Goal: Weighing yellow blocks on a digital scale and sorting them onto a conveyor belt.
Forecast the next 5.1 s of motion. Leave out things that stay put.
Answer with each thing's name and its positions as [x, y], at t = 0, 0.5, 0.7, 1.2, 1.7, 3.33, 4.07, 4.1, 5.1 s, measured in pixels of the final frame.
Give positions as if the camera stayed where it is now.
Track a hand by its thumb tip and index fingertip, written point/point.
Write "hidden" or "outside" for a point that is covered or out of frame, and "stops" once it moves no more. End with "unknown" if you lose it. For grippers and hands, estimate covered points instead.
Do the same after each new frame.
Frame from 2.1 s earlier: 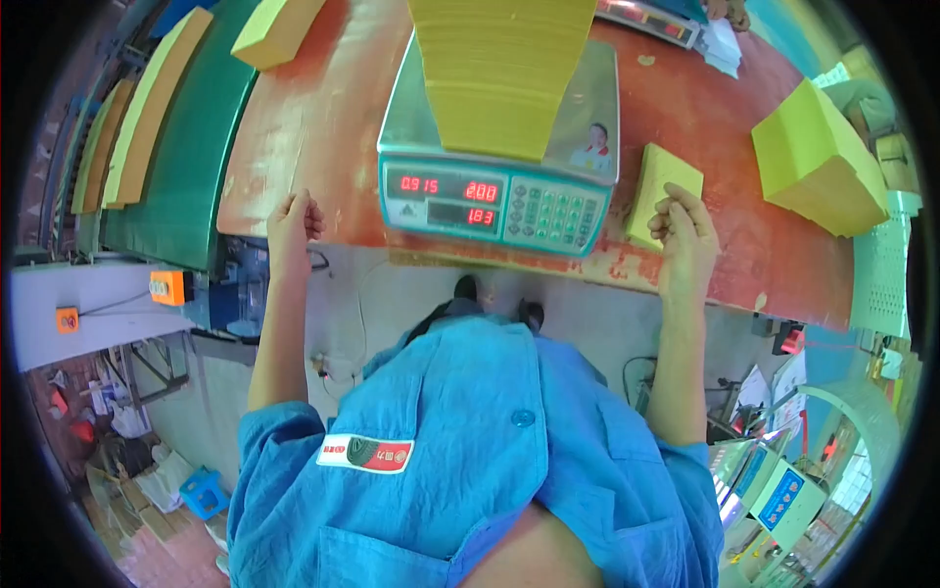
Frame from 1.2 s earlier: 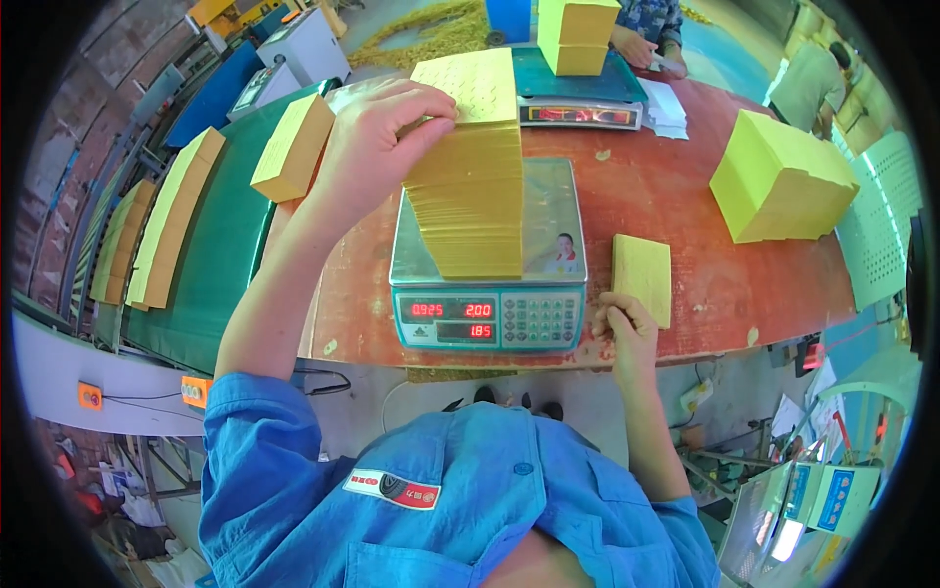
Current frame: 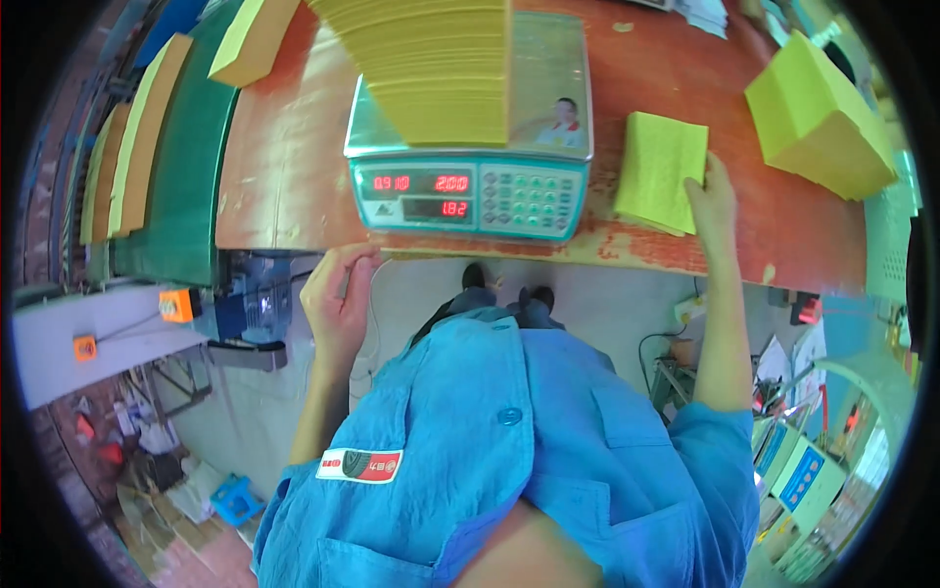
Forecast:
tall yellow paper stack: [433, 66] [433, 66] [433, 66] [401, 34] [412, 55] [747, 64] [753, 77] stops
left hand: [365, 260]/[370, 253] [235, 128]/[259, 113] outside outside outside/[377, 7] [752, 23]/[738, 34] [230, 277]/[243, 270] [214, 294]/[226, 288] [276, 14]/[253, 5]
right hand: [683, 179]/[687, 153] [648, 108]/[654, 79] outside [521, 58]/[534, 34] [478, 158]/[453, 160] [726, 164]/[735, 146] [599, 171]/[577, 153] [516, 203]/[490, 188] [329, 242]/[318, 217]

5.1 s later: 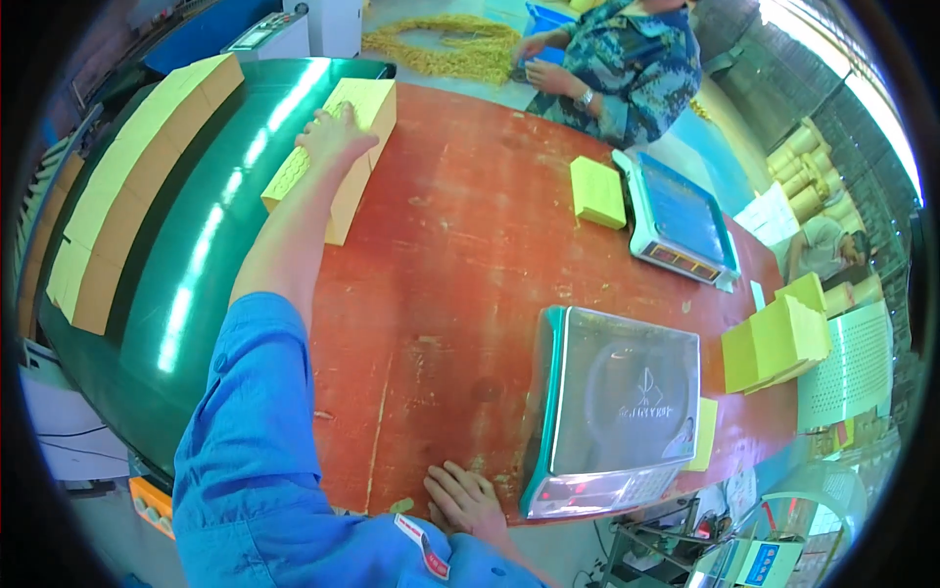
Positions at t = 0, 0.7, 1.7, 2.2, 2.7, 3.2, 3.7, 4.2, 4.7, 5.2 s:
yellow paper block: [316, 198] [360, 455] [621, 446] [640, 390] [646, 393] [636, 412] stops
yellow paper block: [363, 115] [439, 341] [501, 458] [501, 458] [454, 422] [413, 510] [381, 530] [506, 544] [728, 361] [714, 358]
left hand: [370, 144]/[344, 106] [436, 400]/[408, 333] [591, 475]/[603, 428] [588, 435]/[609, 421] [475, 391]/[439, 338] [363, 516]/[367, 475] [346, 529]/[332, 484] [397, 579]/[420, 506] [744, 299]/[709, 282] [721, 292]/[676, 274]
right hand: [435, 503]/[429, 480] [428, 541]/[420, 520] [632, 532]/[693, 491] [651, 455]/[686, 421] [637, 444]/[662, 414] [433, 467]/[435, 420] [409, 532]/[426, 485] [593, 525]/[568, 489] [731, 331]/[706, 341] [722, 340]/[697, 351]

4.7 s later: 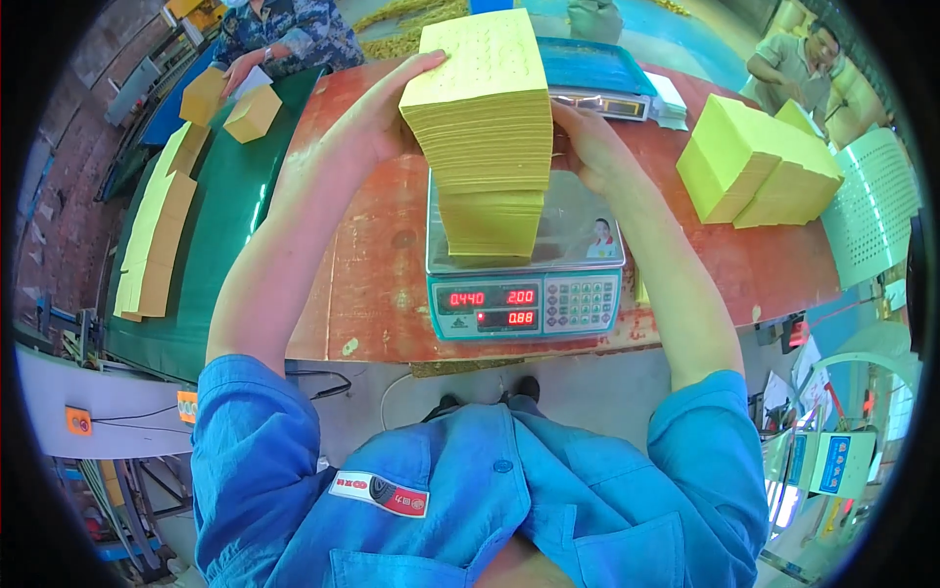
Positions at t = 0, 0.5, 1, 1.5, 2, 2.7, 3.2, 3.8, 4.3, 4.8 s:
thin bunch of yellow sheets: [642, 287] [642, 287] [642, 287] [642, 287] [642, 287] [642, 287] [642, 287] [663, 256] [664, 259] [672, 306]
yellow paper block: [479, 103] [478, 111] [482, 112] [485, 121] stops
left hand: [444, 55]/[460, 68] [442, 64]/[459, 82] [417, 91]/[445, 98] [406, 142]/[425, 135] [351, 418]/[374, 417] [368, 306]/[389, 321] [664, 311]/[668, 301] [649, 298]/[653, 286] [651, 300]/[656, 294] [657, 314]/[646, 295]
right hand: [544, 100]/[526, 120] [543, 112]/[527, 133] [544, 123]/[539, 125] [560, 122]/[543, 116] [686, 300]/[674, 295] [659, 332]/[648, 324] [643, 380]/[635, 371] [709, 352]/[700, 346] [699, 358]/[692, 354] [693, 340]/[690, 331]

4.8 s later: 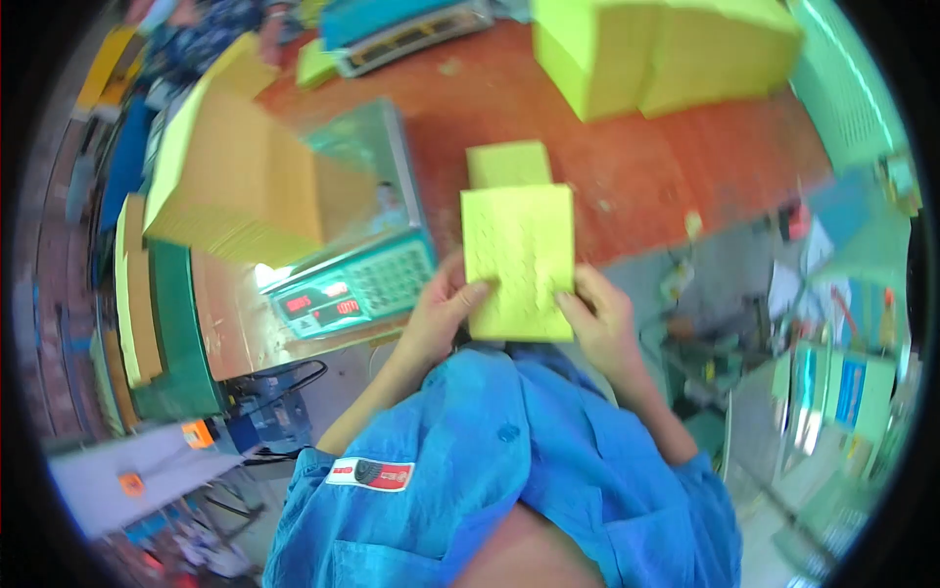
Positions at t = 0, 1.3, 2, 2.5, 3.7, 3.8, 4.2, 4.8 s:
thin bunch of yellow sheets: [517, 262] [212, 119] [216, 128] hidden [189, 195] [193, 192] [244, 185] [773, 113]
yellow paper block: [279, 198] [279, 198] [279, 198] [279, 198] [300, 256] [301, 256] [397, 244] [763, 186]
yellow paper block: [198, 173] [198, 173] [198, 173] [198, 173] [221, 212] [227, 209] [296, 204] [780, 134]
left hand: [485, 279]/[485, 251] [183, 139]/[188, 158] [205, 280]/[220, 282] [221, 329]/[236, 329] [186, 177]/[222, 172] [196, 170]/[231, 167] [236, 166]/[289, 158] [772, 100]/[765, 112]
right hand: [563, 299]/[559, 286] [224, 109]/[225, 83] [353, 134]/[345, 131] [432, 188]/[422, 183] [357, 253]/[359, 248] [352, 257]/[344, 260] [431, 264]/[420, 259] [782, 189]/[772, 185]

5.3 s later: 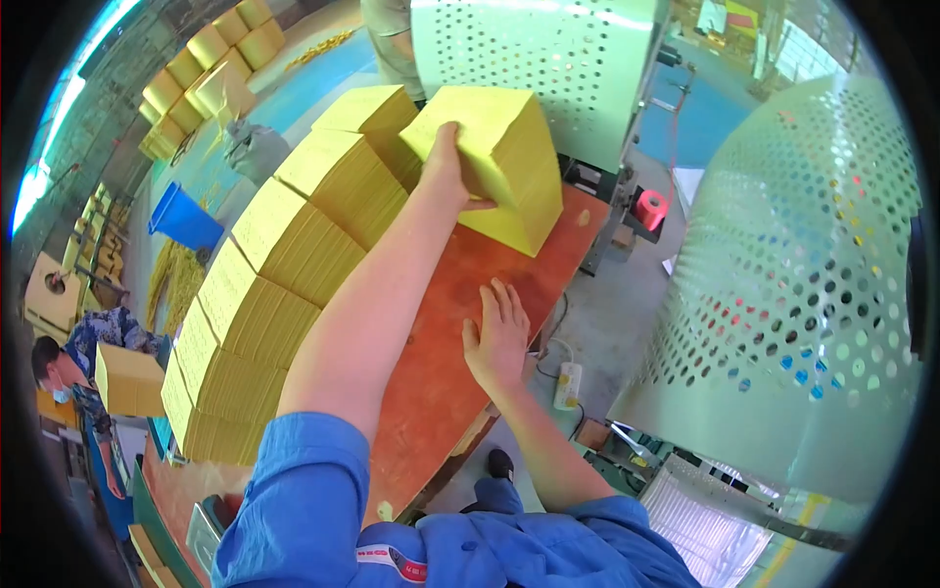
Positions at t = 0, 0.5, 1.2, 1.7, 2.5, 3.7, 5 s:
yellow paper block: [517, 209] [467, 231] stops
yellow paper block: [485, 147] [398, 217] stops
left hand: [460, 119]/[463, 144] [438, 430]/[429, 386] outside outside outside stops
right hand: [472, 322]/[489, 291] [488, 302]/[488, 283] outside outside outside outside outside

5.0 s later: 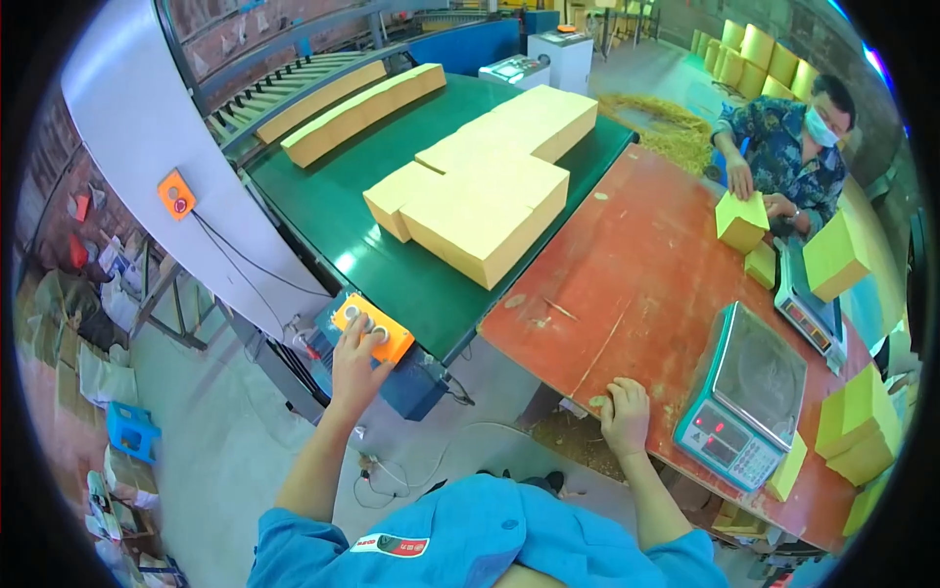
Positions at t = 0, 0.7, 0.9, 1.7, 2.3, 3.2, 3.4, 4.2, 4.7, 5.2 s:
yellow paper block: [482, 240] [482, 240] [482, 240] [482, 240] [482, 240] [482, 240] [482, 240] [653, 404] [828, 348] [835, 358]
left hand: [390, 365]/[381, 338] [390, 363]/[382, 338] [389, 362]/[381, 338] [380, 360]/[373, 334] [369, 353]/[364, 326] [365, 348]/[365, 322] [406, 329]/[404, 298] [609, 417]/[613, 366] [768, 333]/[784, 333] [691, 297]/[672, 274]
right hand: [609, 402]/[613, 388] [611, 398]/[614, 387] [611, 399]/[614, 387] [603, 399]/[608, 386] [696, 400]/[699, 375] [741, 392]/[735, 359] [744, 378]/[734, 345] [637, 450]/[621, 426] [791, 373]/[820, 340] [775, 403]/[793, 370]

